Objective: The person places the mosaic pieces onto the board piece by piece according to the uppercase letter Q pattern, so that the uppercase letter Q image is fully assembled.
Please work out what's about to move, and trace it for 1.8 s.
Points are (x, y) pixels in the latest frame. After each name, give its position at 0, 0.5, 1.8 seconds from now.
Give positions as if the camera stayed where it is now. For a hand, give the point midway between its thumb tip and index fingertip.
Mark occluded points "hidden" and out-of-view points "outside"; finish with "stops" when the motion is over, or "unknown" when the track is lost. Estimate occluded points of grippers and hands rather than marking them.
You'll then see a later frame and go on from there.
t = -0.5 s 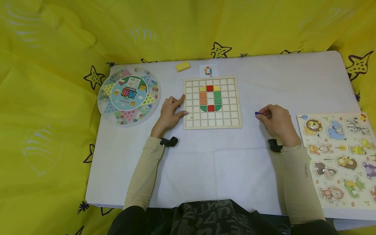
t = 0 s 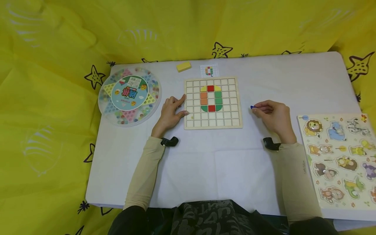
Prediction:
small blue mosaic piece: (253, 107) (238, 107) (219, 114)
right hand: (257, 108) (242, 108) (224, 117)

